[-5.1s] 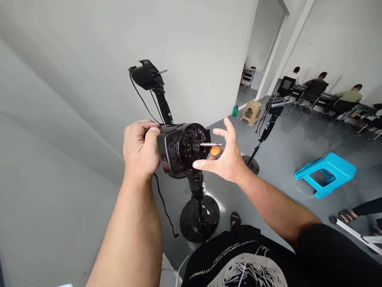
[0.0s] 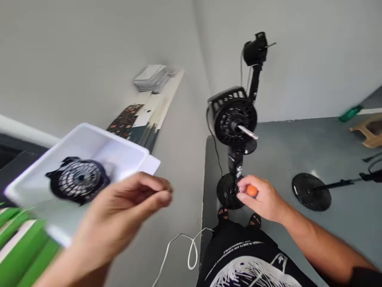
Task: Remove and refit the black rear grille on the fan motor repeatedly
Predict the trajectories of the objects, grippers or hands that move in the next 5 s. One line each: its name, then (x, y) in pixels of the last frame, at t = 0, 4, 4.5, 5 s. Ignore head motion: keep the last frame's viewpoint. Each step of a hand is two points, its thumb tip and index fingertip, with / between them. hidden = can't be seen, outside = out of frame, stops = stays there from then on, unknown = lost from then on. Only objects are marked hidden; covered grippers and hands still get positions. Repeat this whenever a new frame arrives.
black plastic motor grille: (234, 118) (221, 123) (222, 125) (227, 127)
orange and black screwdriver: (251, 191) (350, 185) (314, 161) (313, 154)
small silver screw: hidden (260, 128) (257, 112) (248, 110)
right hand: (237, 196)/(239, 190) outside (316, 168)/(338, 169) (320, 160)/(339, 159)

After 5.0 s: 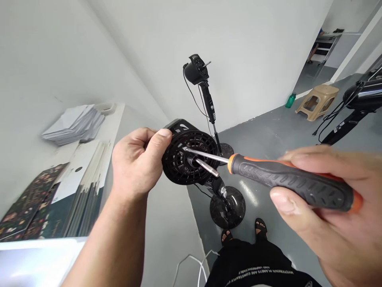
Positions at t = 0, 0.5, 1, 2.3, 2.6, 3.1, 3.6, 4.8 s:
black plastic motor grille: (188, 154) (194, 153) (196, 153) stops
orange and black screwdriver: (269, 173) (274, 181) (269, 181) (273, 166) (275, 173) (279, 165) (283, 186) (277, 191)
small silver screw: (185, 149) (180, 155) (172, 165) (178, 163) (173, 168) (179, 164) (179, 167) (182, 161)
left hand: (167, 133)/(162, 145) (174, 131)/(166, 146) (177, 132)/(170, 147) stops
right hand: (276, 179)/(291, 172) (292, 192)/(305, 171) unknown

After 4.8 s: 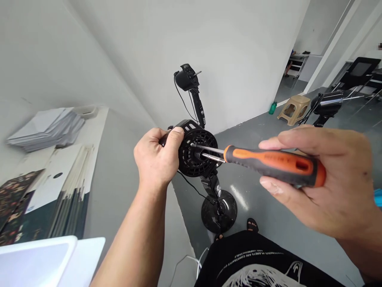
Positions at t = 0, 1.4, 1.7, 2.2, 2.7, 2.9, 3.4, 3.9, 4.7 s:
orange and black screwdriver: (258, 160) hidden (259, 142) (256, 149) (257, 145) (256, 136) (257, 150) (256, 148) hidden
small silver screw: (192, 144) hidden (198, 144) (195, 142) (195, 141) (198, 141) (203, 137) (200, 138) hidden

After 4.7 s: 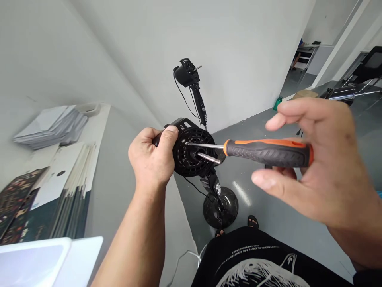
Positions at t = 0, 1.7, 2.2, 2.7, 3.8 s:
small silver screw: hidden (203, 145) (199, 146) (196, 146) (193, 144)

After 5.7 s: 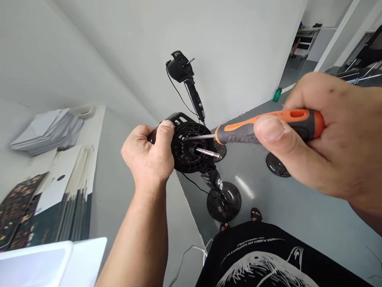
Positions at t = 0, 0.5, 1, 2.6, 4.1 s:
black plastic motor grille: (190, 144) (191, 144) (193, 144) (191, 144) (206, 127)
orange and black screwdriver: (251, 131) (244, 149) (242, 158) (243, 157) hidden
left hand: (167, 125)/(160, 140) (168, 123)/(161, 140) (170, 123)/(163, 140) (168, 124)/(161, 140) outside
right hand: (247, 127)/(289, 137) (250, 155)/(247, 135) (263, 167)/(252, 186) (256, 161)/(247, 164) unknown

